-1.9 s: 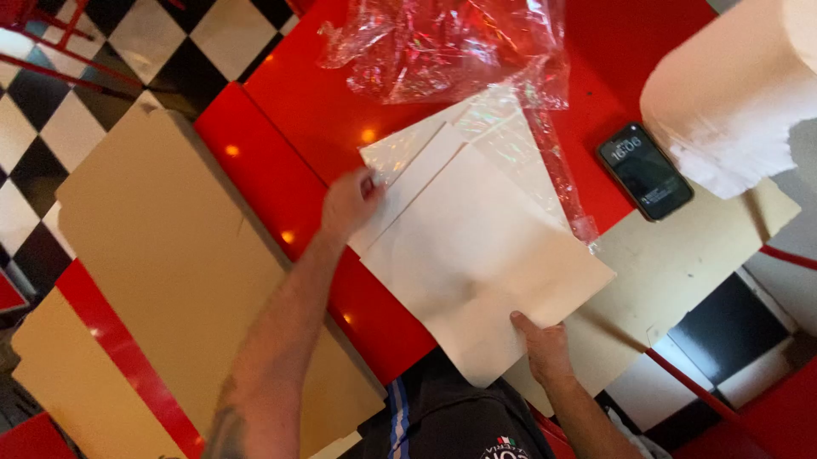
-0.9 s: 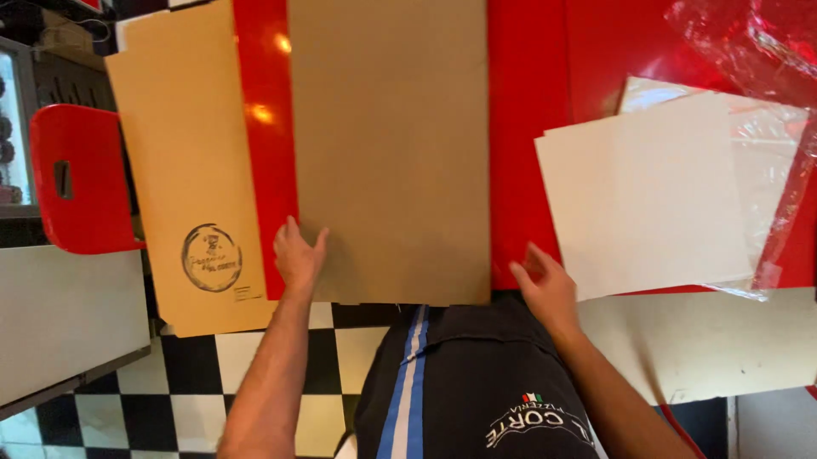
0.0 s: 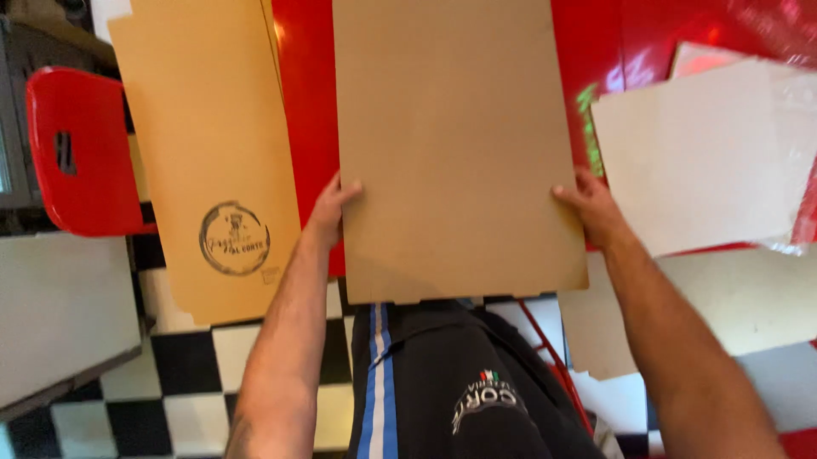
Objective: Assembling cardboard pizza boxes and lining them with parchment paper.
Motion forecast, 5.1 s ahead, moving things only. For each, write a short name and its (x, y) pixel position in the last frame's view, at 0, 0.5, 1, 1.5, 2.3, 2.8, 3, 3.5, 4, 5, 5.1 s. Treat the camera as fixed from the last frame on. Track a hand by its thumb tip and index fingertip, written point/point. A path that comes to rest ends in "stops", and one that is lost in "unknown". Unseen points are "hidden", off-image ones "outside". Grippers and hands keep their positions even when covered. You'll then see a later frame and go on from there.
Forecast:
brown cardboard pizza box: (457, 147) (446, 143) (437, 155) (438, 154) (438, 152) (442, 144) (442, 139) (446, 130) (448, 136) (455, 118) (464, 109)
left hand: (361, 178)/(352, 166) (359, 182)/(352, 145) (317, 248)/(353, 222) (367, 228)/(374, 222) (373, 257)/(374, 216) (372, 219)/(376, 197) (394, 232)/(397, 214) (392, 235)/(400, 225) (390, 245)/(405, 237) (446, 254)/(452, 246) (451, 258)/(457, 248)
right hand: (554, 188)/(562, 174) (538, 186)/(567, 146) (553, 228)/(523, 215) (523, 215)/(512, 205) (529, 248)/(506, 205) (519, 214)/(517, 191) (513, 215)/(511, 198) (496, 229)/(494, 219) (487, 232)/(494, 225) (601, 197)/(601, 197) (603, 203)/(610, 209)

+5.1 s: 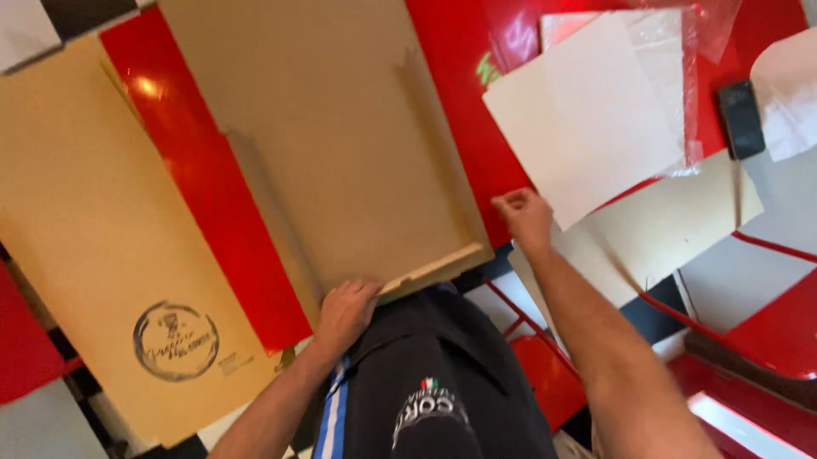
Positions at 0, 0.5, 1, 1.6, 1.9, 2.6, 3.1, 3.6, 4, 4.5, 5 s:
stack of white parchment sheets: (582, 119) (582, 119) (572, 114) stops
brown cardboard pizza box: (338, 153) (314, 151) (311, 141) (297, 124) stops
white parchment sheet: hidden (572, 109) (578, 107) (579, 95) (577, 94) (584, 97) (469, 184) (379, 207) (354, 196) (289, 154) (336, 176)
left hand: (376, 300)/(379, 289) (444, 270)/(434, 247) (482, 257)/(480, 245) (516, 156)/(505, 157) (513, 148)/(507, 151) (512, 149)/(494, 151) (451, 166)/(461, 146) (299, 202)/(302, 189) (275, 227)/(247, 192) (237, 190)/(92, 85) (320, 266)/(322, 256)
right hand: (498, 193)/(508, 196) (514, 191)/(519, 172) (534, 175)/(529, 169) (542, 167)/(537, 161) (541, 167)/(537, 159) (544, 156)/(543, 152) (523, 170)/(501, 148) (458, 176)/(448, 167) (419, 147)/(417, 139) (337, 106)/(324, 91) (403, 258)/(375, 250)

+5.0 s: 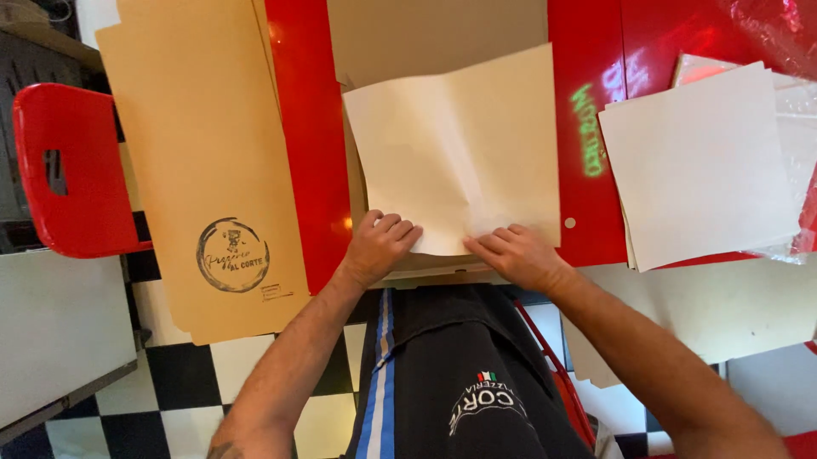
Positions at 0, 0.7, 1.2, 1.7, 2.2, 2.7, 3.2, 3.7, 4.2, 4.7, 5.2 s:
brown cardboard pizza box: (447, 140) (457, 139) (442, 108) (423, 80) (422, 93) (430, 111) (432, 125) (451, 136) (479, 219) (463, 186) (468, 242)
white parchment sheet: (457, 159) (464, 181) (447, 217) (447, 217) (447, 217) (447, 217) (447, 217) (447, 217) (447, 217) (447, 217) hidden
left hand: (409, 238)/(415, 229) (412, 258)/(419, 249) (354, 110)/(336, 95) (353, 107)/(343, 115) (325, 54)/(305, 50) (342, 67)/(330, 31) (323, 105)/(332, 108) (370, 150)/(358, 128) (346, 156)/(345, 140) (318, 137)/(321, 122) (363, 348)/(352, 274)
right hand: (490, 258)/(467, 241) (483, 240)/(469, 213) (530, 90)/(547, 62) (481, 87)/(486, 73) (507, 43)/(525, 23) (505, 50)/(509, 4) (549, 84)/(537, 90) (531, 115)/(540, 78) (550, 110)/(556, 77) (599, 101)/(601, 79) (560, 345)/(572, 260)

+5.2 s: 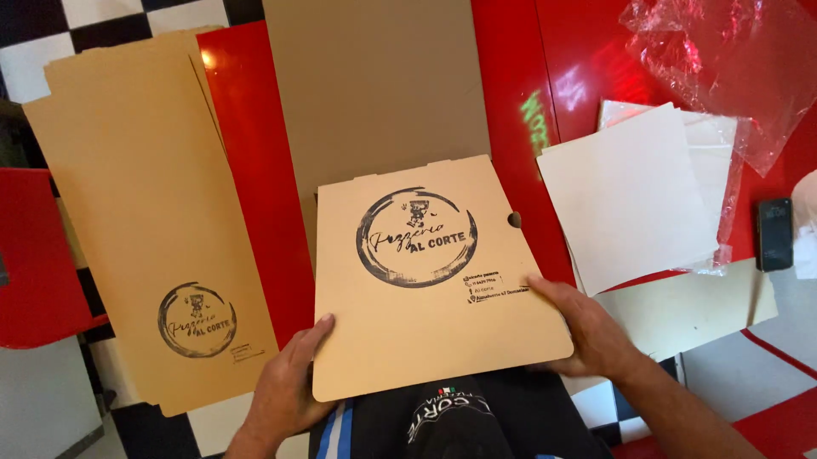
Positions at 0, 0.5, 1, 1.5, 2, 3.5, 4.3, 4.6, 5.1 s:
brown cardboard pizza box: (431, 274) (416, 224) (412, 206) (407, 209) (166, 218) (136, 205) stops
brown cardboard pizza box: (380, 89) (380, 89) (380, 89) (380, 89) (380, 89) (392, 168) (397, 184) (392, 195) (390, 201)
left hand: (344, 382)/(327, 311) (380, 338)/(363, 271) (368, 304)/(356, 275) (335, 285)/(320, 265) (139, 339)/(126, 320) (308, 239)/(295, 227) (329, 236)/(313, 206) (294, 284)/(319, 263) (318, 278)/(330, 266)
right hand: (530, 357)/(533, 277) (498, 317)/(498, 248) (494, 286)/(487, 258) (487, 243)/(486, 240) (404, 264)/(402, 258) (481, 217)/(499, 198) (474, 222)/(490, 189) (496, 266)/(477, 247) (480, 258)/(464, 248)

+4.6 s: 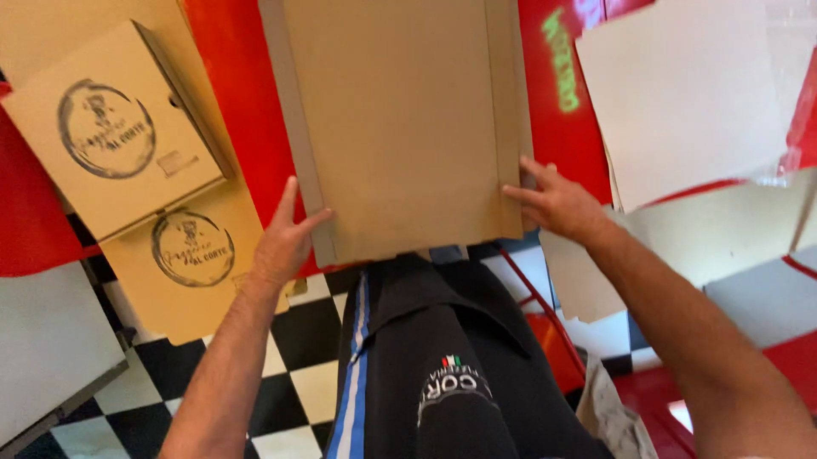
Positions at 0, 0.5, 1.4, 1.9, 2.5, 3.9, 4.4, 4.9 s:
brown cardboard pizza box: (406, 128) (390, 141) (385, 139) (380, 130) (388, 125) (413, 56) (426, 35) (429, 28)
white parchment sheet: hidden hidden hidden hidden hidden (698, 95) (680, 87) (696, 97)
left hand: (303, 230)/(328, 208) (328, 223)/(341, 210) (345, 266)/(349, 225) (333, 225)/(337, 202) (361, 238)/(365, 221) (419, 246)/(407, 210) (483, 219)/(476, 193) (498, 204)/(497, 184)
right hand: (525, 205)/(504, 184) (506, 199)/(489, 188) (507, 234)/(484, 192) (496, 199)/(492, 175) (473, 211)/(466, 202) (561, 163)/(564, 175) (578, 138)/(587, 124) (610, 128)/(610, 116)

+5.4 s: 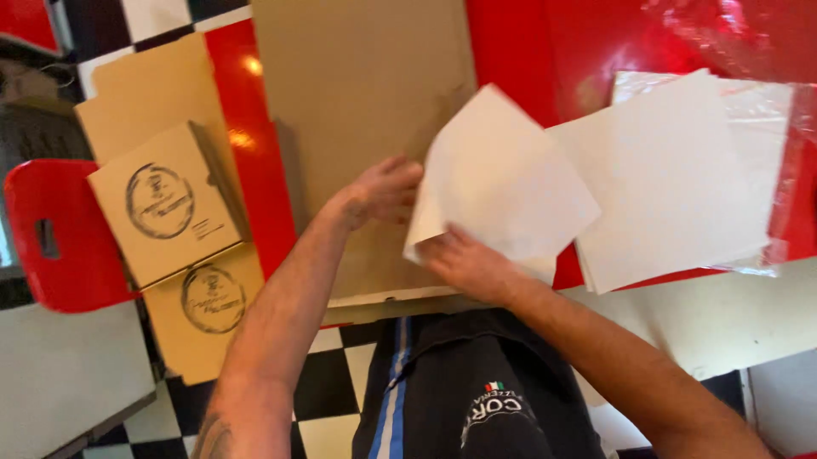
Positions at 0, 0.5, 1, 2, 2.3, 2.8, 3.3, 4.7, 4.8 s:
brown cardboard pizza box: (370, 140) (370, 140) (370, 140) (371, 117) (364, 112) (362, 119) (373, 141) (375, 215) (355, 199)
white parchment sheet: (500, 185) (399, 207) (398, 203) (372, 197) stops
left hand: (414, 170)/(404, 159) (355, 225)/(350, 221) (360, 223)/(351, 216) (318, 145)/(320, 160) (314, 139)/(309, 149) (290, 102)/(269, 73) (295, 116)/(286, 108) (281, 187)/(267, 166) (270, 196)/(264, 177)
right hand: (444, 272)/(424, 253) (437, 253)/(438, 237) (444, 230)/(443, 213) (445, 123)/(453, 119) (435, 117)/(444, 110) (453, 66)/(479, 45) (463, 70)/(478, 58) (484, 150)/(480, 130) (504, 147)/(498, 126)

